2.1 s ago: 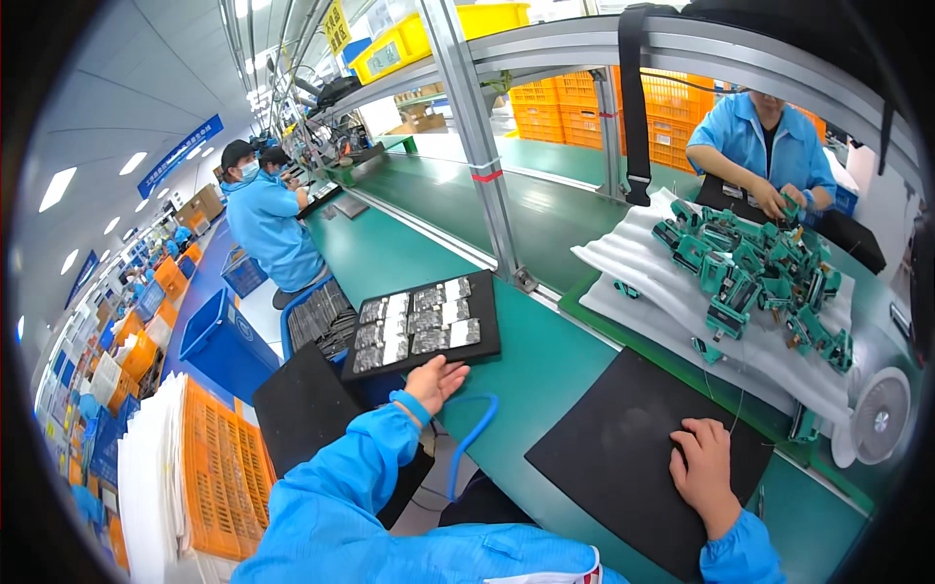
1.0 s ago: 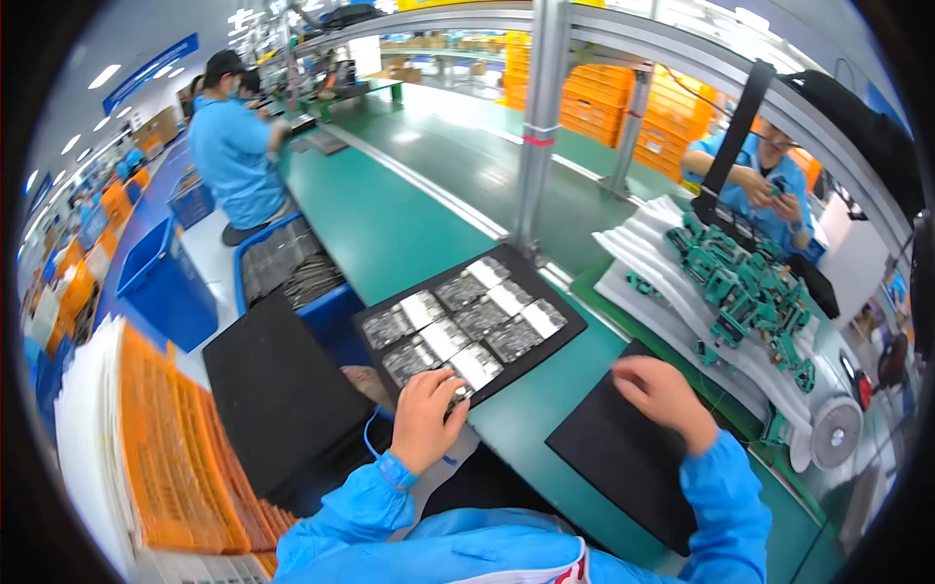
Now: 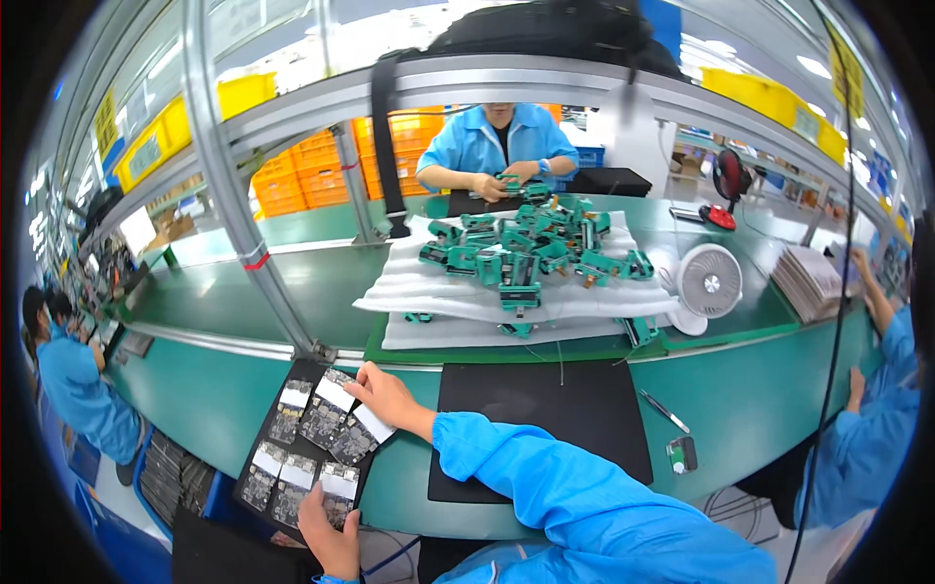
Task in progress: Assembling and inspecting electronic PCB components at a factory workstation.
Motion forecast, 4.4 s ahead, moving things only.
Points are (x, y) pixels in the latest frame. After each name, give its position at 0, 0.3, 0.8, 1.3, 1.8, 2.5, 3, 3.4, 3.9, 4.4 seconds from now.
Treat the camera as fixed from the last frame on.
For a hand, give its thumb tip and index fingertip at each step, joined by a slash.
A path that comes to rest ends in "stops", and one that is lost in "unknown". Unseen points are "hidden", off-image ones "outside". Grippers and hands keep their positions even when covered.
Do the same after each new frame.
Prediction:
circuit board with white label: (337, 493) (345, 492) (478, 429) (509, 439) stops
circuit board with white label: (329, 409) (388, 386) (553, 445) (551, 448) (552, 438) stops
circuit board with white label: (362, 434) (427, 409) (595, 440) (603, 436) stops
metal tweezers: (665, 412) (665, 412) (665, 412) (665, 412) (665, 412) (648, 397) (610, 421) (606, 419) (562, 429) (554, 426)
left hand: (354, 520)/(317, 487) (357, 515)/(315, 477) (484, 456)/(471, 423) (523, 475)/(512, 446) (657, 536)/(646, 529) (606, 488)/(616, 448) (613, 494)/(613, 448) (614, 491)/(613, 447) (568, 491)/(566, 450) (569, 488)/(566, 450)
right hand: (345, 387)/(361, 381) (401, 359)/(414, 353) (546, 413)/(552, 407) (558, 433)/(537, 393) (666, 401)/(673, 387) (650, 410)/(666, 405) (613, 434)/(619, 424) (613, 431)/(614, 422) (571, 441)/(576, 433) (567, 440)/(564, 427)

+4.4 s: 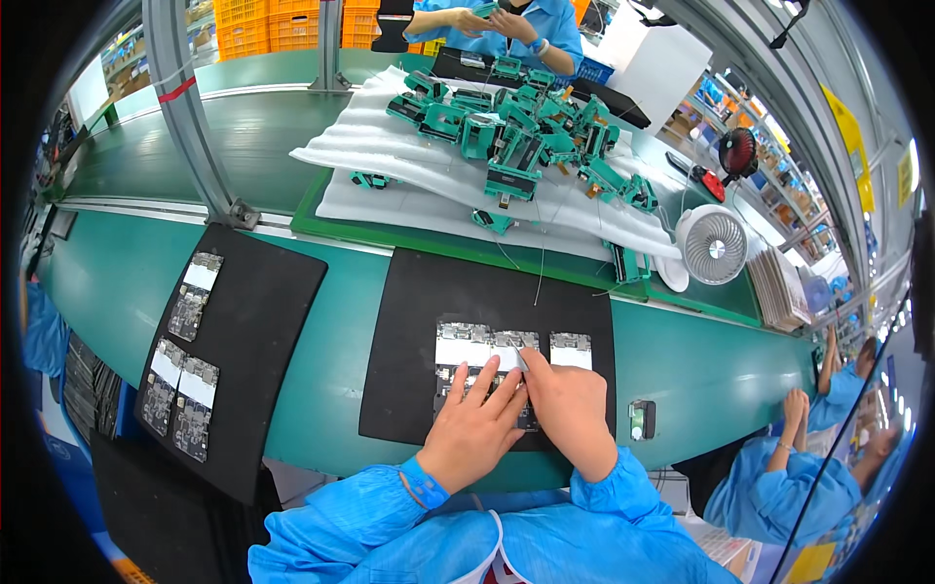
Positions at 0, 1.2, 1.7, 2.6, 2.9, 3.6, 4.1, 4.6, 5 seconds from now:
circuit board with white label: (460, 368) (450, 368) (451, 376) (459, 378) (473, 386) stops
circuit board with white label: (514, 374) (526, 391) stops
circuit board with white label: (571, 365) (571, 365) (571, 365) (567, 384) stops
metal tweezers: (522, 358) (455, 353) (556, 332) (661, 380) stops
green plastic housing with wires: hidden hidden hidden (532, 165) (532, 165) (438, 170) (429, 276) (419, 268) (419, 268)
green plastic housing with wires: hidden hidden hidden hidden hidden (579, 107) (490, 280) (501, 279) (497, 284)
green plastic housing with wires: hidden hidden hidden hidden hidden hidden (483, 151) (479, 153) (552, 93)
left hand: (520, 433)/(526, 388) (474, 434)/(471, 393) (477, 436)/(468, 396) (492, 442)/(502, 400) (488, 279)/(496, 222) (431, 189)/(421, 165) (429, 258)/(431, 250) (503, 296)/(512, 254) (495, 306)/(510, 266)
right hand: (527, 375)/(527, 358) (464, 370)/(462, 348) (553, 358)/(556, 329) (561, 431)/(569, 397) (593, 335)/(591, 309) (571, 121)/(603, 80) (486, 244)/(479, 234) (491, 178)/(474, 143) (551, 98)/(552, 91)

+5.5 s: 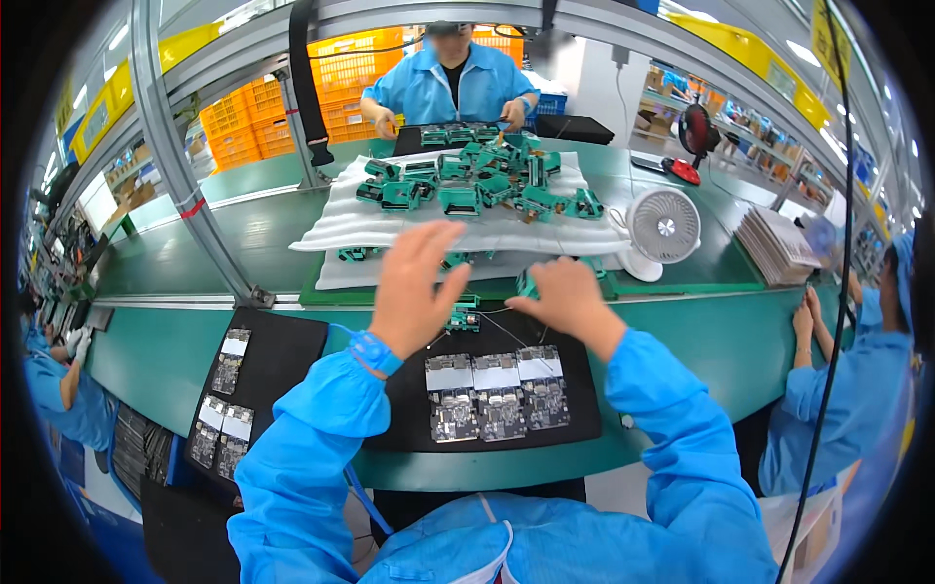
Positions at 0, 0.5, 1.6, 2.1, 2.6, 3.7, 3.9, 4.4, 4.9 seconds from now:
small black and green tool: (627, 419) (627, 419) (574, 328) (556, 373) (578, 351) (570, 350) stops
green plastic housing with wires: (532, 283) (532, 308) (527, 314) (532, 323) stops
left hand: (463, 269)/(459, 229) (533, 315)/(524, 283) (532, 339)/(520, 293) (533, 351)/(529, 300) stops
right hand: (511, 305)/(541, 281) (644, 366)/(651, 353) (568, 340)/(569, 330) (548, 386)/(549, 370) (566, 361)/(571, 348) stops

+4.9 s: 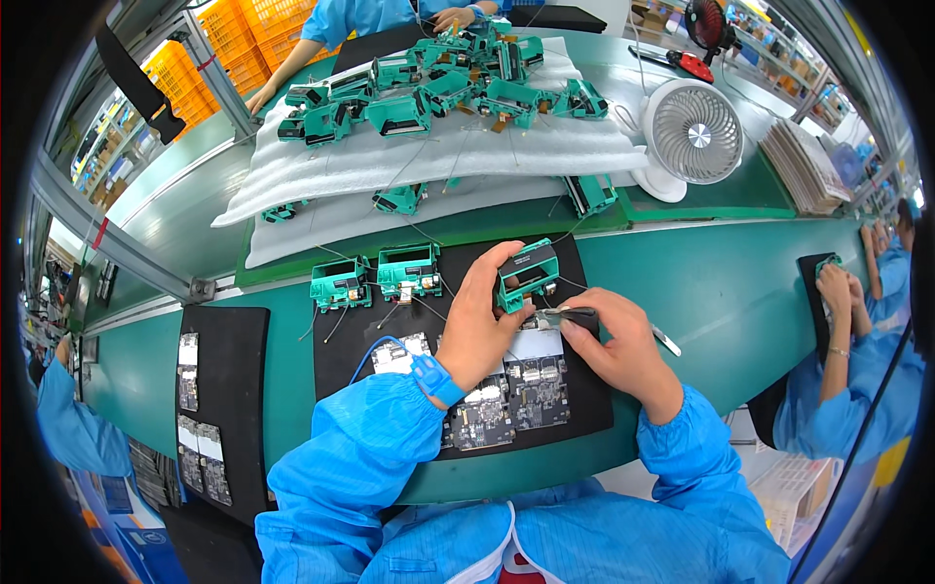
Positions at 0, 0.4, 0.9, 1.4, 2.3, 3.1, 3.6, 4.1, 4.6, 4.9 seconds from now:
circuit board with white label: (536, 372) (536, 372) (536, 372) (536, 372) (536, 372) (536, 372) (536, 372) (536, 372) (524, 366) (521, 354)
small black and green tool: (574, 315) (574, 316) (578, 301) (545, 319) (540, 323) (537, 305) (543, 307) (501, 318) (522, 329) (497, 423)
green plastic housing with wires: (409, 272) (409, 272) (409, 272) (409, 272) (409, 272) (414, 271) (418, 262) (435, 254) (465, 291) (466, 296)
green plastic housing with wires: (527, 274) (531, 280) (537, 279) (534, 278) (527, 276) (490, 279) stops
left hand: (526, 311)/(520, 247) (528, 316)/(525, 253) (525, 315)/(529, 245) (516, 310)/(532, 244) (516, 315)/(540, 251) (415, 279)/(407, 230) (423, 291)/(413, 235) (459, 280)/(423, 223) (472, 324)/(459, 262) (476, 331)/(461, 265)
right hand: (562, 328)/(567, 308) (562, 330)/(566, 310) (568, 313)/(565, 293) (553, 331)/(548, 317) (556, 326)/(556, 321) (542, 313)/(538, 299) (525, 320)/(526, 300) (489, 325)/(485, 317) (525, 361)/(514, 345) (511, 428)/(482, 413)

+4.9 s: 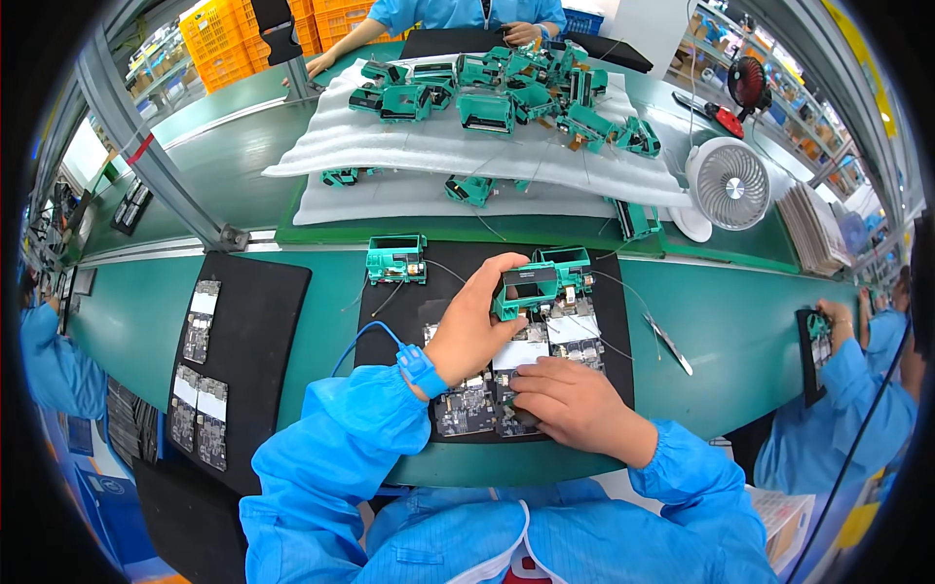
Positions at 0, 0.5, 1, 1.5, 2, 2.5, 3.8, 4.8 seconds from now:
small black and green tool: (529, 413) (527, 411) (527, 411) (526, 410) (557, 341) hidden (497, 423) (483, 418)
green plastic housing with wires: (396, 258) (396, 258) (396, 258) (396, 258) (396, 258) (396, 258) (428, 263) (433, 300)
green plastic housing with wires: (526, 289) (523, 292) (527, 291) (532, 293) (535, 298) (561, 294) (513, 290) (513, 290)
left hand: (523, 324)/(523, 261) (519, 324)/(520, 259) (520, 322)/(526, 260) (520, 320)/(529, 264) (517, 324)/(535, 267) (544, 316)/(564, 263) (429, 276)/(401, 217) (432, 330)/(419, 277)
right hand: (539, 421)/(520, 401) (536, 414)/(519, 396) (535, 415)/(519, 395) (536, 415)/(521, 396) (548, 350)/(547, 333) (576, 340)/(569, 330) (504, 424)/(510, 409) (477, 431)/(472, 405)

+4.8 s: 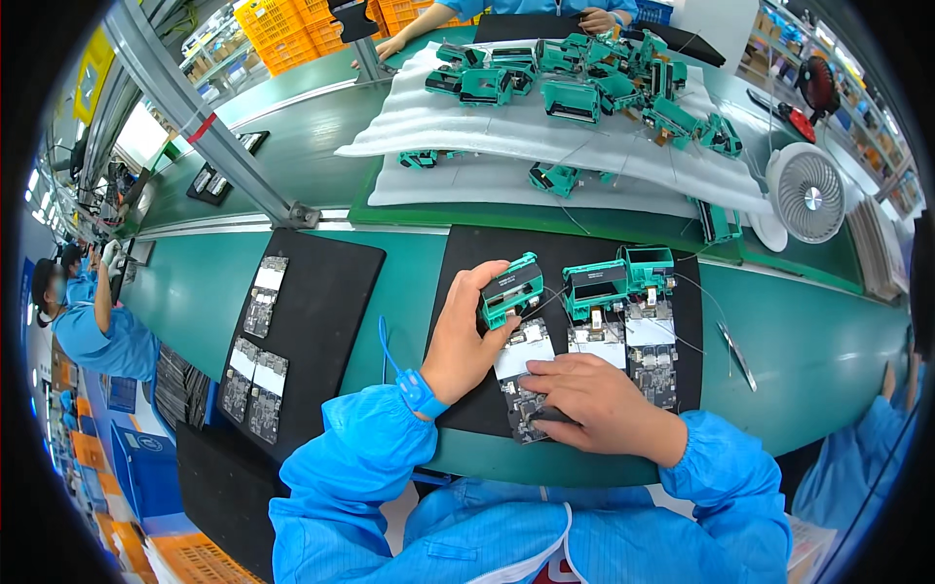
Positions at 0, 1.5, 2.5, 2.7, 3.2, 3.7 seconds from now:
small black and green tool: (551, 416) (552, 414) hidden hidden (729, 393) (733, 396)
left hand: (507, 320)/(499, 265) (518, 328)/(517, 267) (500, 328)/(522, 271) (504, 324)/(501, 268) (502, 308)/(474, 245) (481, 287)/(453, 237)
right hand: (542, 428)/(541, 401) (545, 423)/(544, 401) (541, 348)/(534, 337) (539, 352)/(533, 340) (720, 392)/(726, 369) (696, 418)/(706, 379)

